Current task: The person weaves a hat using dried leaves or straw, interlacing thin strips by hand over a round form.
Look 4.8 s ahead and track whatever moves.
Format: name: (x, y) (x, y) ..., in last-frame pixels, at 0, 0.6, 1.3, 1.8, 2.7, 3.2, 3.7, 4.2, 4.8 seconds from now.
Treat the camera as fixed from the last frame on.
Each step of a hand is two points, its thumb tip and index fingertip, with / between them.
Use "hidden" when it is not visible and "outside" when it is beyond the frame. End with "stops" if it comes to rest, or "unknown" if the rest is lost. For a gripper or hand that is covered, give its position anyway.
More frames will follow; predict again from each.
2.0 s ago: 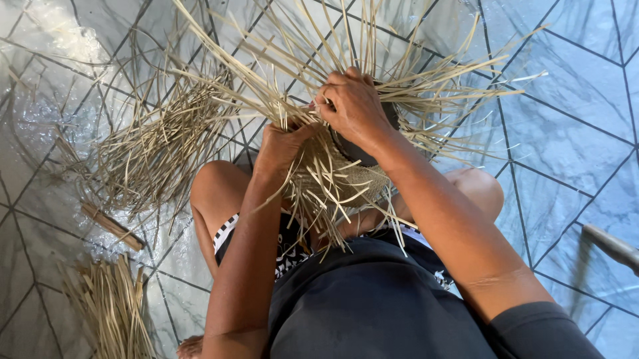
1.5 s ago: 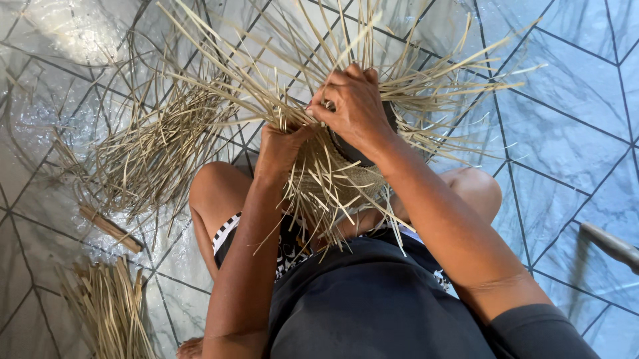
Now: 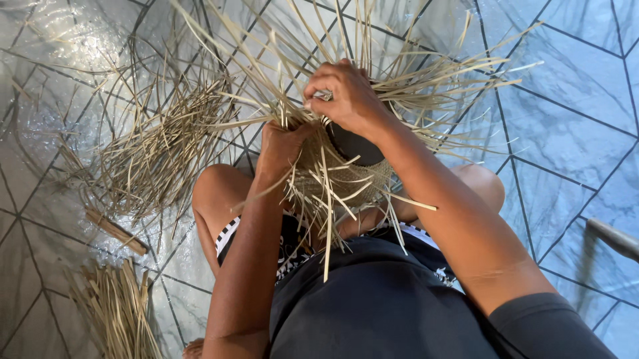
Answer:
partly woven straw hat on a dark round form: (344, 150) (346, 148) (338, 147) (343, 148) (347, 153) (350, 156) (346, 155) (347, 161) (361, 169)
left hand: (314, 125)/(311, 137) (317, 126)/(299, 146) (314, 127)/(304, 146) (315, 125)/(310, 138) (288, 149)/(295, 153) (333, 171)/(317, 166) (337, 184)/(328, 181) (337, 189)/(339, 191) (356, 198)/(351, 195)
right hand: (305, 110)/(308, 107) (346, 113)/(342, 106) (306, 93)/(300, 76) (279, 14)/outside (333, 217)/(319, 204) (365, 238)/(354, 223) (366, 122)/(367, 118) (362, 122)/(371, 125) (372, 135)/(377, 135)

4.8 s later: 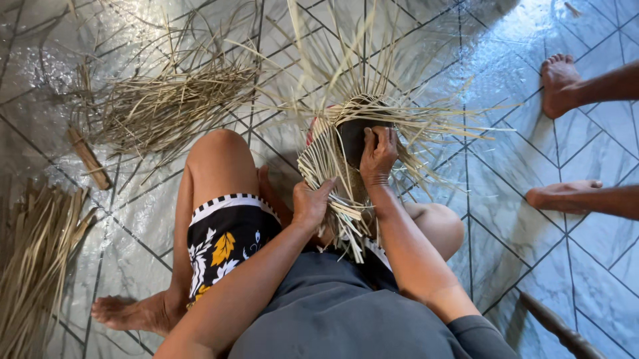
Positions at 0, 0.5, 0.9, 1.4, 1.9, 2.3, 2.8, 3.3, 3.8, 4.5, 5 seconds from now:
partly woven straw hat on a dark round form: (349, 155) (350, 150) (352, 146) (352, 134) (352, 129) (354, 127) (355, 135) (356, 129) (354, 129) (353, 128) (351, 134)
left hand: (337, 178)/(333, 177) (330, 174)/(326, 176) (338, 172)/(331, 172) (323, 136)/(303, 126) (336, 121)/(320, 139) (329, 114)/(318, 125) (329, 110)/(325, 109) (328, 111)/(319, 111) (310, 126)/(297, 135) (304, 143)/(302, 149) (287, 154)/(287, 156)
right hand: (367, 127)/(371, 131) (363, 165)/(369, 168) (341, 176)/(344, 178) (362, 105)/(360, 109) (337, 91)/(337, 93) (326, 76)/(327, 57) (335, 114)/(334, 112) (316, 127)/(313, 130) (271, 167)/(273, 166) (328, 113)/(328, 115) (321, 118)/(328, 119)

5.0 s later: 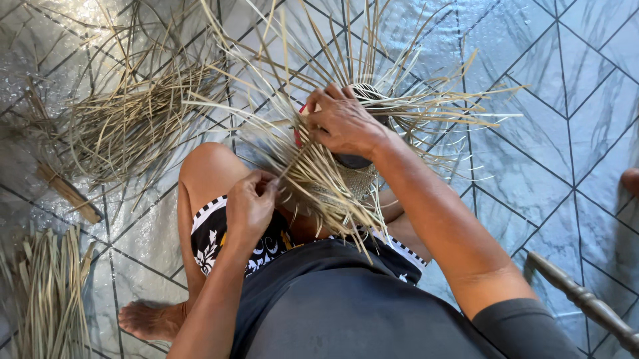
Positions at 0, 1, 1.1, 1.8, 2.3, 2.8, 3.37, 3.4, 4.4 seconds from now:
left hand: (279, 182)/(280, 182) (282, 168)/(287, 170) (282, 170)/(287, 173) (285, 177)/(283, 174) (285, 174)/(286, 171) (280, 170)/(285, 171) (282, 169)/(282, 165) (283, 170)/(284, 166) (278, 169)/(279, 165)
right hand: (310, 136)/(318, 134) (290, 172)/(283, 166) (282, 174)/(282, 168) (273, 172)/(279, 166) (273, 171)/(286, 164) (270, 172)/(287, 161) (279, 166)/(287, 159) (280, 171)/(288, 166) (283, 166)/(285, 158)

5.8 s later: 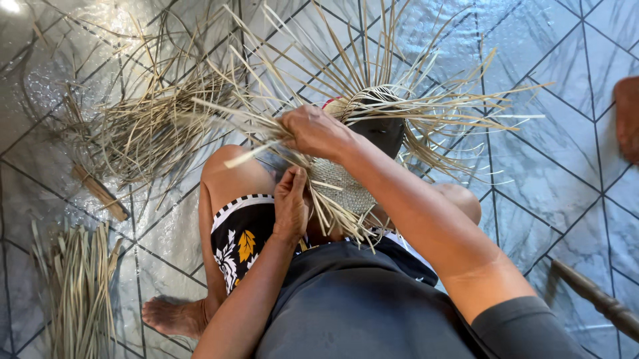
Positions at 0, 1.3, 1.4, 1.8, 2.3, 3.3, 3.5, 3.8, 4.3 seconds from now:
left hand: (302, 168)/(307, 172) (301, 163)/(305, 171) (302, 160)/(308, 170) (312, 160)/(311, 149) (304, 166)/(306, 162) (311, 161)/(307, 153) (307, 160)/(307, 154) (307, 151)/(316, 163) (309, 154)/(305, 145)
right hand: (288, 150)/(299, 143) (309, 180)/(310, 179) (307, 170)/(306, 171) (272, 159)/(280, 151) (299, 170)/(305, 168) (299, 154)/(314, 153) (305, 162)/(323, 164) (313, 159)/(315, 157) (297, 145)/(311, 143)

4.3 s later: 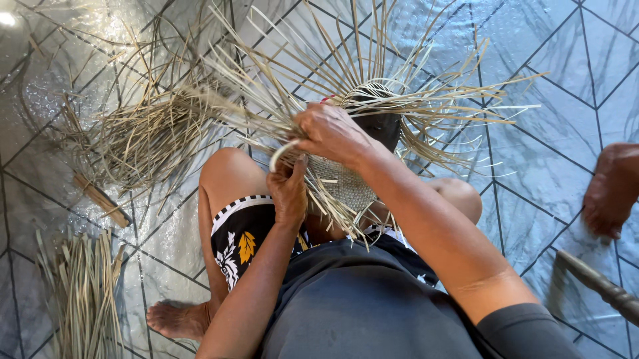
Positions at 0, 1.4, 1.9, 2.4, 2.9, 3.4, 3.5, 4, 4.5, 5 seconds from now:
left hand: (304, 154)/(300, 145) (310, 143)/(312, 161) (308, 144)/(315, 165) (308, 141)/(305, 167) (313, 136)/(305, 169) (308, 136)/(316, 148) (305, 137)/(309, 147) (314, 140)/(313, 146) (306, 139)/(309, 144) (313, 140)/(308, 161)
right hand: (291, 145)/(305, 143) (308, 150)/(316, 152) (299, 140)/(314, 136) (302, 148)/(323, 143) (305, 134)/(313, 133) (307, 135)/(315, 137) (312, 146)/(321, 140) (291, 133)/(304, 135) (312, 149)/(323, 138) (289, 130)/(300, 129)

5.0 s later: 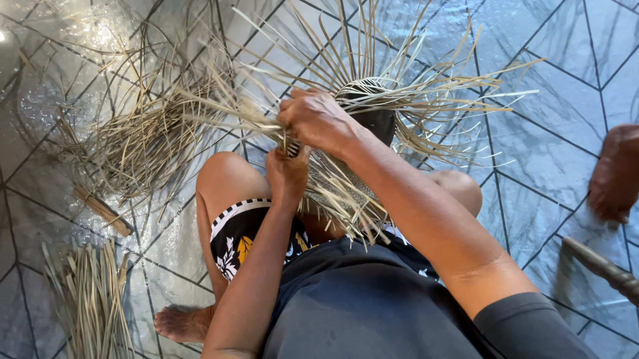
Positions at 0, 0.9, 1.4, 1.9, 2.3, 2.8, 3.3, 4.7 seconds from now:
left hand: (305, 142)/(301, 163) (313, 140)/(312, 145) (311, 135)/(310, 142) (316, 143)/(314, 142) (316, 135)/(311, 146) (318, 136)/(317, 135) (322, 132)/(320, 131) (323, 126)/(317, 127)
right hand: (279, 134)/(290, 132) (304, 122)/(312, 127) (308, 131)/(317, 128) (314, 121)/(322, 124) (304, 122)/(317, 119) (313, 112)/(318, 114) (308, 125)/(315, 120) (317, 116)/(324, 113)

